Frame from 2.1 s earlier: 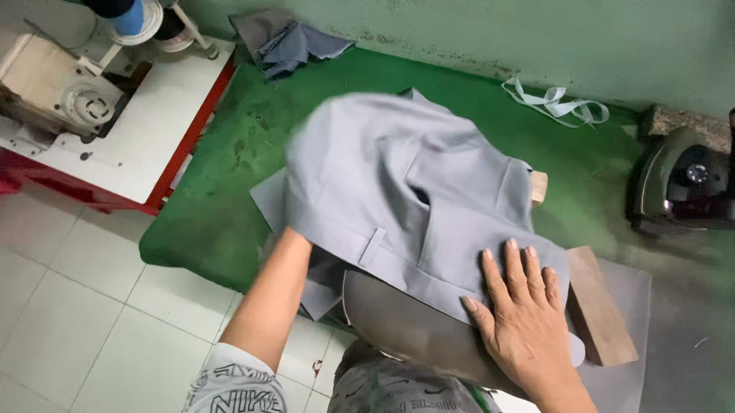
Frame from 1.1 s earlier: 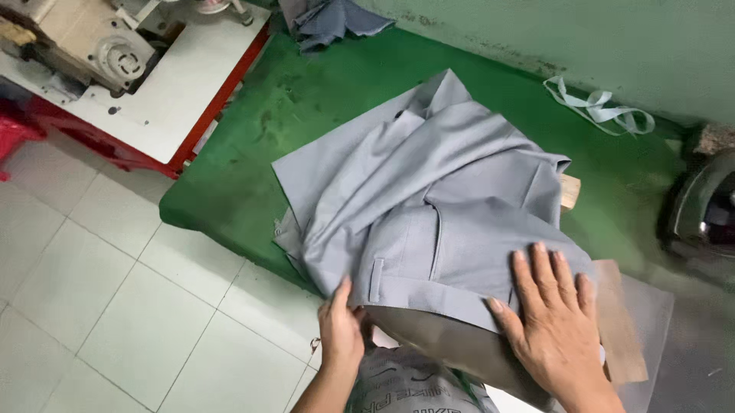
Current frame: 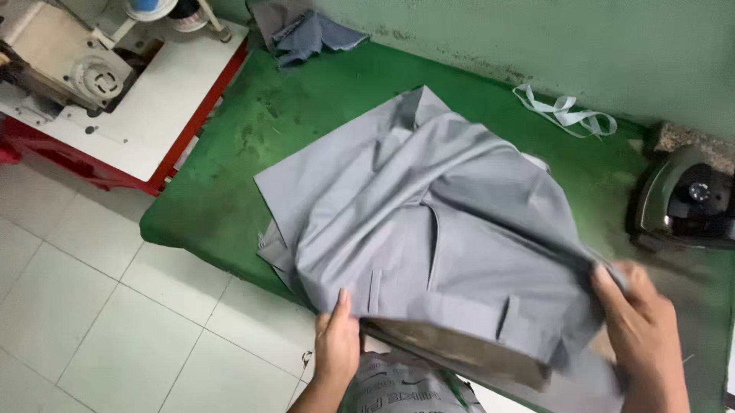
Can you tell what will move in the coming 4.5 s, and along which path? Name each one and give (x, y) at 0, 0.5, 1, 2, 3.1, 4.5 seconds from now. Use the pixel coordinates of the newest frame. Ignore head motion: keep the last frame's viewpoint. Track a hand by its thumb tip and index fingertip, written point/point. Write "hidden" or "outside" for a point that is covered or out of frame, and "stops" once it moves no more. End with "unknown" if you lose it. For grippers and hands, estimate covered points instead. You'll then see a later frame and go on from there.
grey trousers: (436, 218) (464, 128) (476, 8) (452, 192) stops
left hand: (343, 296)/(336, 330) (329, 53)/(337, 64) outside/(283, 24) (315, 276)/(332, 333) (464, 293)/(469, 237) (549, 377)/(560, 350)
right hand: (598, 274)/(601, 295) (675, 116)/(671, 133) unknown

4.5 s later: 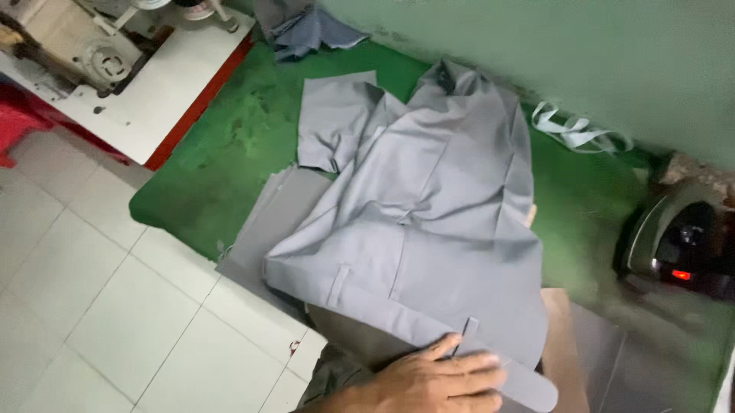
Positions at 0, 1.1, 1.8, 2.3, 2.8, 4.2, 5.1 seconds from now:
black steam iron: (680, 241) (418, 315) (383, 256) (441, 351) (427, 342) (379, 260) (452, 374)
left hand: outside/(492, 402) (352, 313)/(341, 243) (305, 307)/(302, 267) (346, 285)/(352, 231) (316, 270)/(342, 229) (324, 307)/(324, 301) (319, 309)/(315, 272)
right hand: (692, 182)/(688, 206) (378, 270)/(431, 304) (324, 200)/(378, 224) (392, 312)/(442, 320) (397, 376)/(447, 355) (316, 217)/(380, 237) (424, 386)/(466, 371)

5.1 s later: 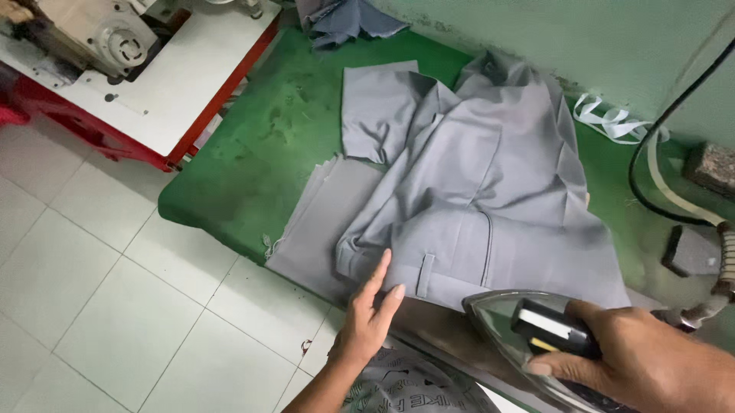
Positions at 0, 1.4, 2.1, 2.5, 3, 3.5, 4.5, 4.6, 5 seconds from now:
black steam iron: (568, 350) (425, 259) (542, 325) (526, 296) (508, 331) (527, 279) (557, 284) (542, 274) (433, 256)
left hand: (400, 295)/(388, 258) outside (411, 265)/(402, 214) (414, 262)/(398, 213) (407, 264)/(399, 219) (411, 266)/(407, 220) (402, 262)/(404, 225) (395, 267)/(392, 228) (329, 296)/(334, 278)
right hand: (533, 364)/(569, 348) (338, 265)/(398, 255) (478, 318)/(528, 314) (455, 255)/(506, 269) (459, 268)/(507, 307) (484, 194)/(531, 234) (491, 231)/(550, 264) (470, 222)/(533, 255) (358, 233)/(418, 251)

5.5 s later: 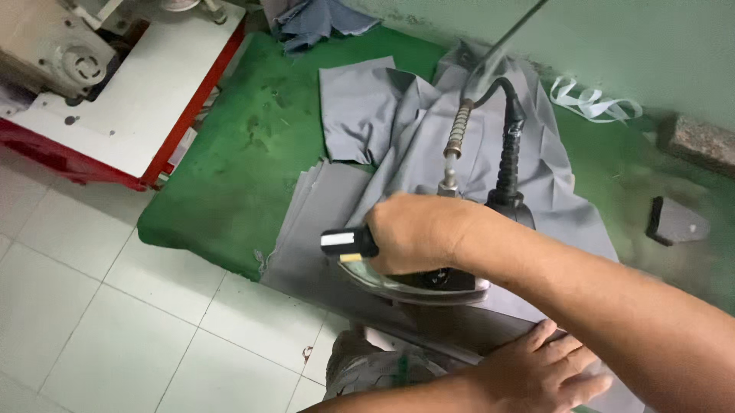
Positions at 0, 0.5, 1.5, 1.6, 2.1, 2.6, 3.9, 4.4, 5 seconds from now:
black steam iron: (419, 264) (478, 278) (567, 279) (571, 276) (602, 305) (581, 316) (507, 241) (591, 313) (579, 329)
left hand: (580, 402)/(608, 384) (478, 398)/(481, 398) (433, 259)/(416, 204) (432, 259)/(413, 205) (419, 254)/(403, 211) (404, 245)/(392, 213) (398, 244)/(387, 213) (411, 254)/(404, 218) (409, 253)/(407, 219)
right hand: (375, 266)/(393, 256) (430, 272)/(451, 270) (534, 253)/(549, 255) (539, 241)/(554, 244) (566, 287)/(583, 291) (548, 322)/(559, 313) (458, 213)/(486, 209) (559, 296)/(580, 299) (577, 348)/(568, 335)

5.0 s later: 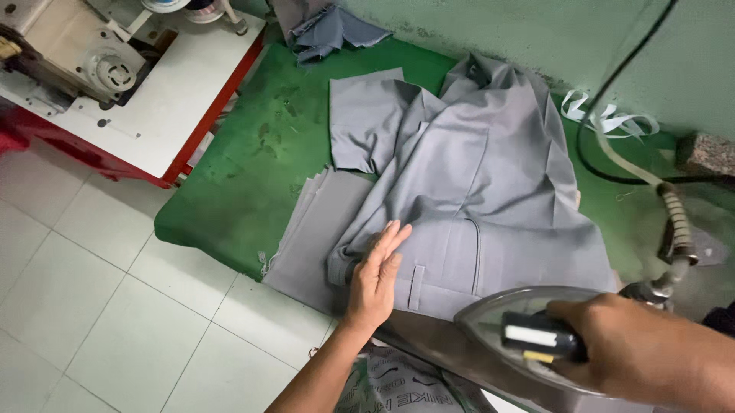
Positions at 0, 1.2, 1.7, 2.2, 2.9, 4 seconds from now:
black steam iron: (563, 350) (424, 230) (507, 332) (487, 321) (513, 328) (462, 283)
left hand: (396, 263)/(397, 230) (313, 292)/(319, 275) (384, 264)/(392, 227) (396, 264)/(401, 224) (378, 265)/(392, 236) (321, 305)/(317, 278)
right hand: (558, 370)/(551, 356) (348, 228)/(399, 213) (445, 279)/(490, 289) (437, 250)/(492, 278) (476, 254)/(527, 284) (420, 265)/(438, 262)

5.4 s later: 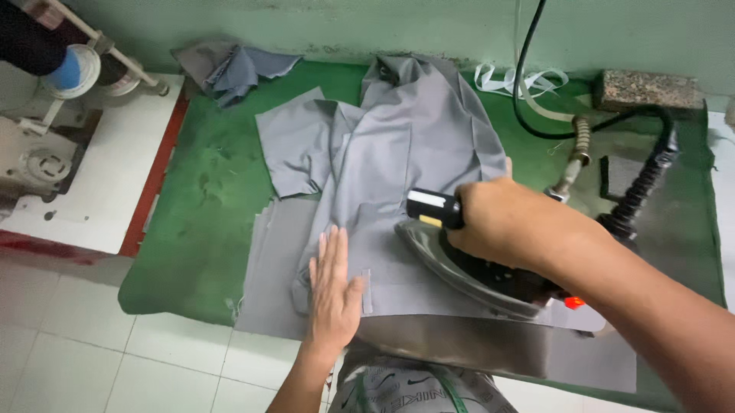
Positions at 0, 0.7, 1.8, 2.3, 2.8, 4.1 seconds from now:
black steam iron: (500, 258) (511, 320) (641, 355) (548, 307) (485, 337) (461, 300)
left hand: (356, 285)/(341, 239) (340, 288)/(328, 251) (342, 287)/(336, 253) (347, 286)/(342, 254) (333, 287)/(344, 254) (339, 306)/(330, 270)
right hand: (462, 236)/(471, 238) (501, 350)/(507, 333) (643, 368)/(670, 346) (503, 332)/(546, 316) (444, 392)/(457, 357) (408, 305)/(440, 295)

